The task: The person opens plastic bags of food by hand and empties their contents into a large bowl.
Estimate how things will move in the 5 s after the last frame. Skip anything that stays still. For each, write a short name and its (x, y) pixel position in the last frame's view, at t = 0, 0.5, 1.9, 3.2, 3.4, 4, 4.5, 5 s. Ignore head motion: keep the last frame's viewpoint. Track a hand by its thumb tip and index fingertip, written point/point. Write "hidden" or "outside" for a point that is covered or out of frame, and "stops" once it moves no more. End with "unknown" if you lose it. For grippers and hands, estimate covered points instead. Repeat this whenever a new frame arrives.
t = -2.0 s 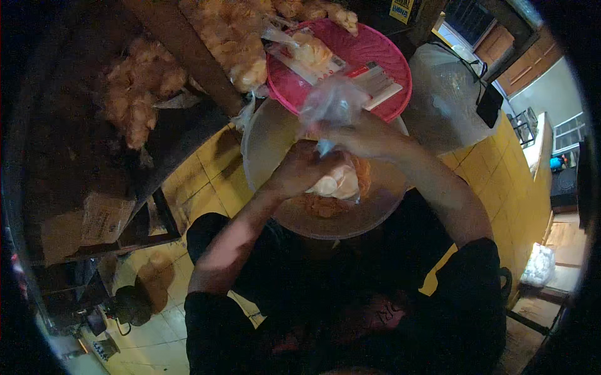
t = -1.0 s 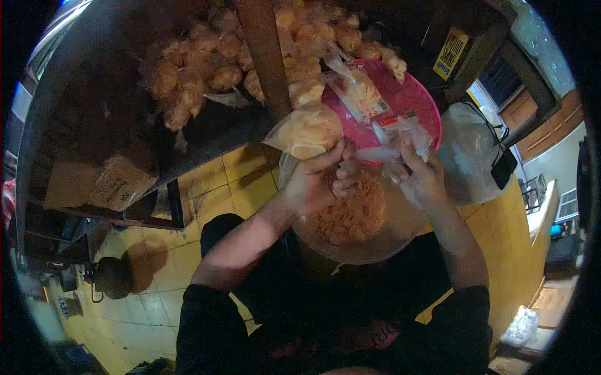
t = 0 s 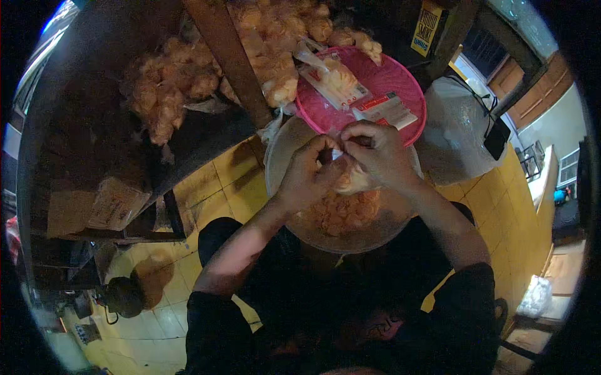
clear plastic bag of crackers: (351, 176) (347, 181) (343, 197) (268, 166) (167, 100) hidden hidden hidden
red and white pack of plastic bags: (385, 112) (385, 112) (385, 112) (385, 112) (380, 115) (385, 115) (379, 131) (386, 127)
left hand: (342, 161)/(341, 153) (335, 160)/(336, 153) (338, 179)/(333, 170) (253, 142)/(252, 147) (168, 118)/(163, 111) (351, 127)/(357, 116) (361, 133)/(369, 124) (369, 149)/(381, 138)
right hand: (346, 147)/(345, 142) (347, 163)/(341, 155) (345, 175)/(344, 155) (370, 131)/(371, 136) (392, 105)/(392, 103) (384, 131)/(384, 125) (393, 129)/(390, 121) (396, 138)/(391, 127)

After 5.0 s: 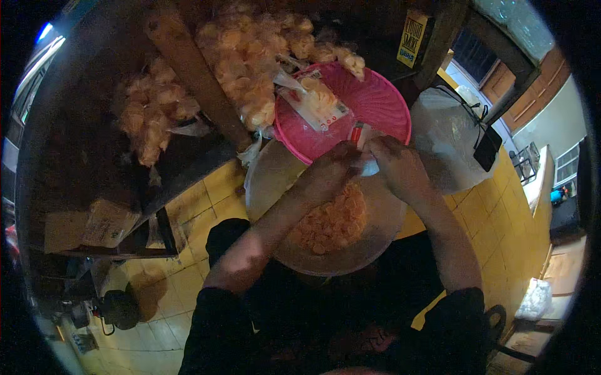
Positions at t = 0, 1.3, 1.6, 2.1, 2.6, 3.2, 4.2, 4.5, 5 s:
clear plastic bag: hidden (359, 141) (342, 156) (315, 165) (284, 191) (266, 170) (250, 157) (264, 171) (262, 170)
red and white pack of plastic bags: (366, 148) hidden hidden (357, 132) stops
left hand: (349, 171)/(362, 159) (342, 131)/(341, 113) (296, 109)/(316, 108) (251, 137)/(250, 134) (250, 135)/(253, 148) (301, 168)/(283, 159) (307, 189)/(306, 174) (304, 193)/(309, 183) (302, 187)/(305, 171)
right hand: (377, 159)/(372, 148) (417, 121)/(414, 113) (391, 124)/(382, 124) (379, 139)/(376, 138) (308, 179)/(308, 160) (343, 159)/(347, 154) (332, 200)/(328, 206) (347, 229)/(342, 225) (352, 240)/(347, 231)

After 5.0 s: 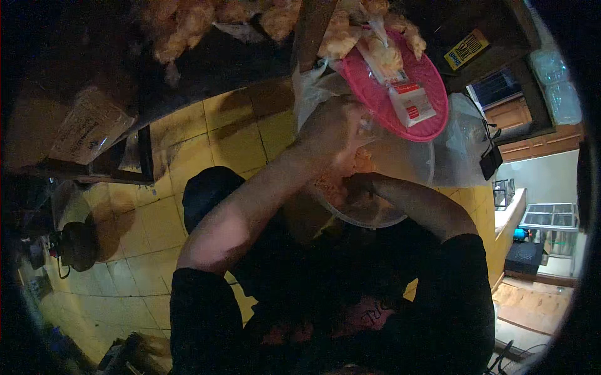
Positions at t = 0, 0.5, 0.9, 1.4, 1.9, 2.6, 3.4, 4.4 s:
clear plastic bag: (324, 98) (338, 104) (331, 114) (363, 169) (364, 164) (341, 124) (343, 141) (371, 159)
handful of round crackers: hidden hidden (384, 137) (367, 166) (369, 151) hidden hidden hidden
handful of round crackers: hidden hidden hidden hidden hidden hidden (360, 184) (374, 143)
left hand: (364, 130)/(371, 116) (345, 116)/(352, 110) (363, 142)/(376, 112) (371, 175)/(379, 139) (377, 165)/(383, 138) (336, 107)/(347, 95) (326, 121)/(342, 112) (365, 150)/(369, 134)
right hand: (347, 201)/(341, 191) (345, 202)/(334, 186) (380, 139)/(371, 121) (361, 158)/(354, 161) (375, 128)/(361, 145) (342, 195)/(331, 185) (364, 198)/(354, 192) (372, 159)/(367, 130)

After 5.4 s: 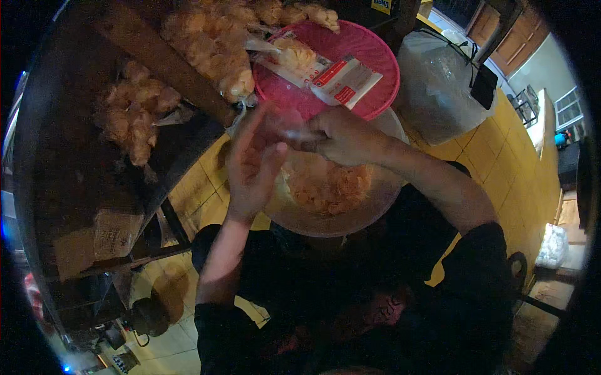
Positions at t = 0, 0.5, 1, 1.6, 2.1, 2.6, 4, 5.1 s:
clear plastic bag: (299, 150) (313, 177) (307, 182) (305, 186) (332, 121) (229, 135) (310, 144) (312, 114)
left hand: (285, 146)/(270, 104) (316, 165)/(319, 160) (312, 166)/(320, 159) (316, 178)/(322, 170) (325, 171)/(317, 164) (263, 127)/(288, 129) (322, 145)/(314, 138) (318, 132)/(313, 112)
right hand: (298, 153)/(298, 132) (298, 104)/(296, 101) (284, 138)/(269, 129) (290, 126)/(281, 130) (326, 85)/(315, 105) (304, 192)/(284, 171) (318, 124)/(312, 112) (323, 114)/(321, 92)

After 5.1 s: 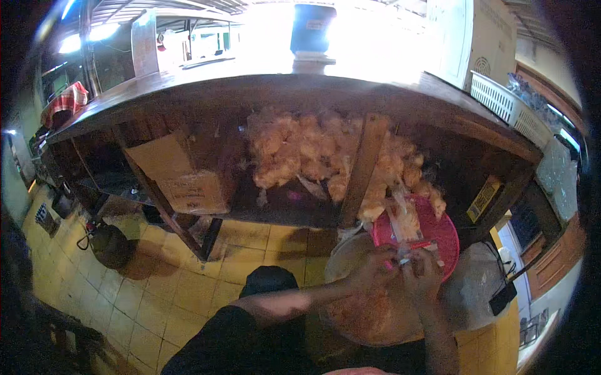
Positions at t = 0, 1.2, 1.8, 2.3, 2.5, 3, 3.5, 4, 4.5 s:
clear plastic bag: (399, 261) (390, 270) (394, 295) (413, 209) hidden hidden hidden hidden hidden
left hand: (394, 273)/(400, 260) (388, 271)/(395, 258) (395, 288)/(402, 284) (394, 240)/(400, 233) (391, 234)/(400, 226) (390, 252)/(398, 245) (376, 245)/(379, 240) (363, 241)/(366, 232) (368, 251)/(362, 271)
right hand: (406, 265)/(413, 252) (390, 281)/(393, 271) (415, 260)/(408, 265) (453, 255)/(461, 242) (449, 258)/(456, 245) (403, 286)/(398, 276) (347, 298)/(352, 287) (356, 288)/(358, 284) (378, 285)/(377, 273)

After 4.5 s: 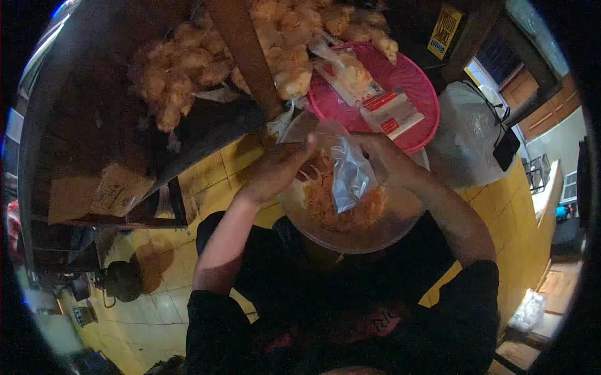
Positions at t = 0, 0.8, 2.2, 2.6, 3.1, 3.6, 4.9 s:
clear plastic bag: (347, 171) (331, 148) (346, 163) (353, 177) (331, 142) (324, 134) (350, 184)
left hand: (313, 139)/(321, 164) (309, 134)/(314, 115) (308, 132)/(300, 132) (358, 175)/(351, 172) (310, 136)/(302, 119) (311, 139)/(316, 139) (350, 178)/(357, 145)
right hand: (349, 175)/(340, 160) (374, 160)/(372, 148) (361, 142)/(367, 143) (339, 161)/(350, 158) (367, 143)/(364, 137) (345, 200)/(334, 179) (363, 172)/(355, 164)

